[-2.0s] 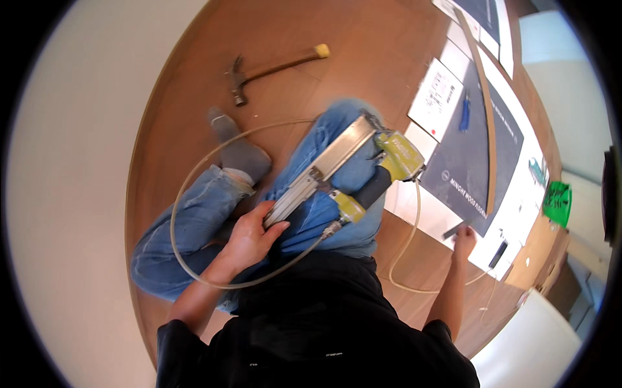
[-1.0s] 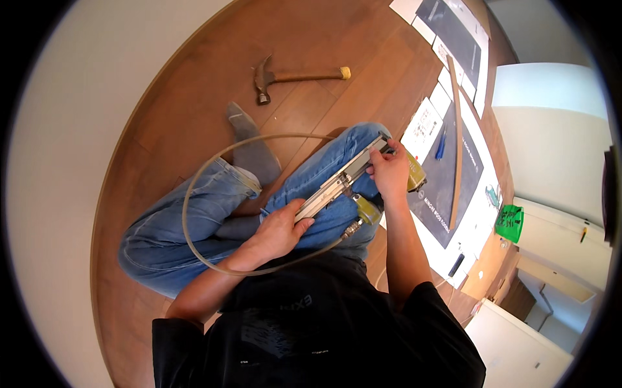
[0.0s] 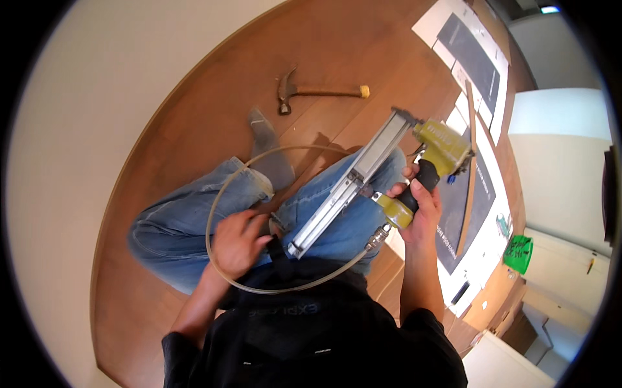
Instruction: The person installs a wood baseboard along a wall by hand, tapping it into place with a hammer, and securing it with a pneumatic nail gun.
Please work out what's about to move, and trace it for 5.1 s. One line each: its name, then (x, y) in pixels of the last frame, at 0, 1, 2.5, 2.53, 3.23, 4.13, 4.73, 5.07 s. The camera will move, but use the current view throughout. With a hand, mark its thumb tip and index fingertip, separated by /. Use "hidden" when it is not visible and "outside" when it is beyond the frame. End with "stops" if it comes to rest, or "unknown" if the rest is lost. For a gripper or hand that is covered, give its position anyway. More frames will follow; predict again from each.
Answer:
yellow-green pneumatic nail gun with air hose: (403, 175) (321, 109) (298, 96) (297, 94) (241, 104) (246, 110) stops
claw hammer with wooden handle: (316, 91) (316, 91) (316, 91) (316, 91) (316, 91) (353, 85) (223, 42) (154, 101)
left hand: (268, 245)/(266, 222) (280, 128)/(273, 121) (215, 122)/(227, 94) (221, 117)/(231, 92) (156, 149)/(157, 152) (166, 145)/(167, 147) (171, 135)/(172, 136) (175, 136)/(177, 137)
right hand: (417, 181)/(418, 167) (332, 147)/(333, 110) (340, 96)/(324, 92) (339, 93)/(323, 90) (242, 108)/(247, 104) (353, 93)/(347, 73) (210, 51)/(212, 49) (141, 100)/(150, 104)

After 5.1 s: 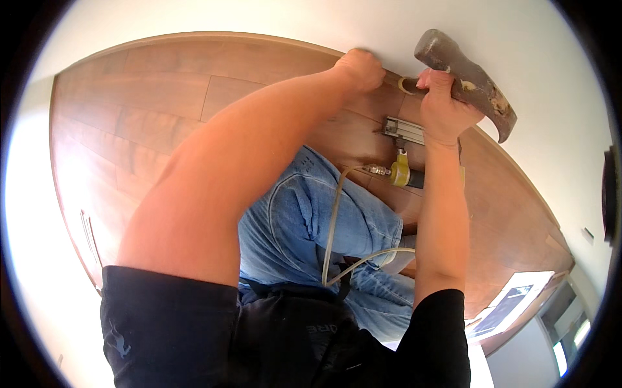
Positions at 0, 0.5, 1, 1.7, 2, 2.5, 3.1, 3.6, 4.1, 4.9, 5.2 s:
yellow-green pneumatic nail gun with air hose: (407, 160) (407, 160) (407, 160) (419, 161) (440, 176) (377, 141) (353, 122) (355, 122) (353, 119) (358, 121) (359, 121)
claw hammer with wooden handle: (447, 85) (484, 141) (477, 213) (476, 224) stops
left hand: (364, 81)/(360, 80) (352, 75)/(351, 75) (340, 69)/(337, 70) (353, 78)/(349, 77) (360, 84)/(355, 82) (355, 89)/(354, 87) (328, 83)/(332, 77) (335, 88)/(338, 83) (326, 81)/(334, 70) (330, 90)/(334, 78) (312, 91)/(319, 75)
right hand: (445, 59)/(438, 74) (463, 131)/(480, 121) (473, 208)/(480, 214) (432, 190)/(446, 158) (410, 180)/(435, 152) (366, 142)/(383, 125) (356, 138)/(378, 116) stops

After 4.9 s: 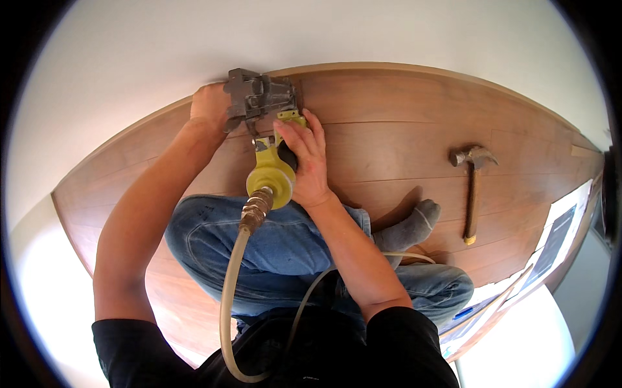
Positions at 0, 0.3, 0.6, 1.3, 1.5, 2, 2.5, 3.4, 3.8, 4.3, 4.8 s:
yellow-green pneumatic nail gun with air hose: (272, 134) (272, 134) (274, 132) (459, 233) (459, 260) (444, 286) (405, 359) (404, 272) (370, 232) (381, 249) (385, 258)
left hand: (235, 117)/(236, 101) (225, 124)/(226, 105) (229, 114)/(228, 97) (282, 64)/(280, 65) (272, 83)/(271, 77) (122, 245)/(117, 245) (172, 255)/(158, 247) (181, 221)/(167, 212) (107, 121)/(127, 122) (231, 164)/(271, 172) (274, 148)/(302, 166)
right hand: (271, 156)/(275, 123) (270, 154)/(275, 123) (270, 154)/(276, 122) (409, 258)/(450, 245) (408, 285)/(453, 279) (365, 328)/(419, 327) (314, 376)/outside (326, 322)/(340, 314) (288, 309)/(309, 308) (311, 305)/(330, 304) (319, 303)/(335, 295)

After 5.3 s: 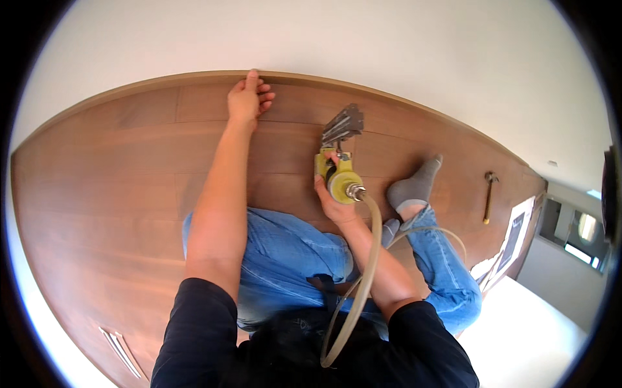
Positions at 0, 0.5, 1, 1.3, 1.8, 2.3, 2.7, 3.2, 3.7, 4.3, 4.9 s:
yellow-green pneumatic nail gun with air hose: (337, 159) (334, 164) (332, 157) (333, 156) (389, 131) (386, 128) (386, 127) (391, 145) (392, 147) (395, 148) (388, 145)
left hand: (256, 71)/(261, 82) (243, 65)/(248, 77) (265, 72)/(260, 68) (270, 72)/(266, 74) (279, 86)/(279, 87) (281, 85)/(279, 85) (281, 87)/(280, 86) (294, 82)/(291, 82) (306, 83)/(302, 75) (253, 74)/(241, 83) (229, 59)/(231, 73)
right hand: (319, 175)/(328, 155) (321, 185)/(328, 171) (312, 182)/(324, 156) (314, 181)/(328, 155) (362, 141)/(380, 118) (360, 138)/(373, 116) (359, 136)/(372, 115) (365, 154)/(383, 132) (368, 160)/(386, 136) (372, 163)/(389, 138) (367, 162)/(384, 136)

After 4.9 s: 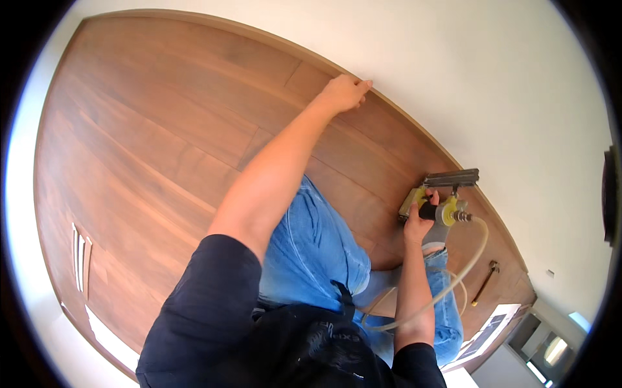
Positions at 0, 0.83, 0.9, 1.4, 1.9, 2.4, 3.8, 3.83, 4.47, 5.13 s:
yellow-green pneumatic nail gun with air hose: (434, 200) (354, 141) (352, 142) (327, 129) stops
left hand: (373, 85)/(364, 93) (345, 176)/(348, 156) (341, 170)/(343, 154) (306, 143)/(314, 131) (309, 149)/(326, 115) (311, 146)/(331, 117) (308, 136)/(333, 115) stops
right hand: (414, 205)/(434, 192) (373, 167)/(370, 140) (366, 163)/(363, 137) (374, 96)/(365, 109) stops

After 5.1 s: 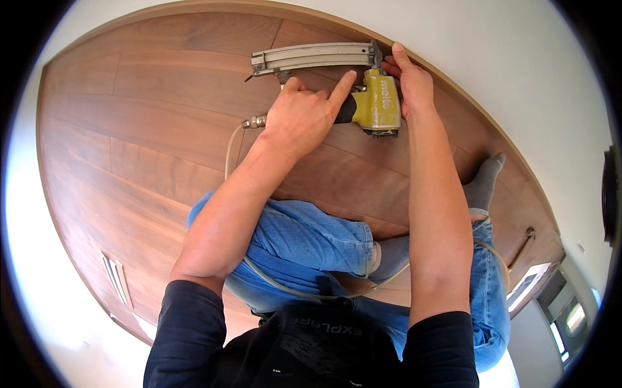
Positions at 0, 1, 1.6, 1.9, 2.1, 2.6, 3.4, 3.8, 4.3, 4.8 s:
yellow-green pneumatic nail gun with air hose: (348, 95) (347, 95) (346, 108) (357, 112) (417, 157) (502, 240) (370, 114) (363, 98) (362, 87) (360, 90)
left hand: (317, 111)/(349, 73) (319, 112)/(337, 88) (313, 133)/(344, 86) (334, 148)/(364, 91) (387, 190)/(417, 138) (384, 97)/(376, 67) (321, 18)/(335, 30) (324, 21)/(335, 33) (327, 23)/(340, 39) (336, 19)/(341, 30)
right hand: (395, 44)/(387, 58) (393, 43)/(386, 56) (400, 35)/(389, 50) (425, 89)/(414, 89) (428, 190)/(431, 165) (516, 250)/(510, 229) (378, 152)/(381, 124) (366, 137)/(375, 78) (364, 129)/(375, 79) (360, 133)/(374, 85)

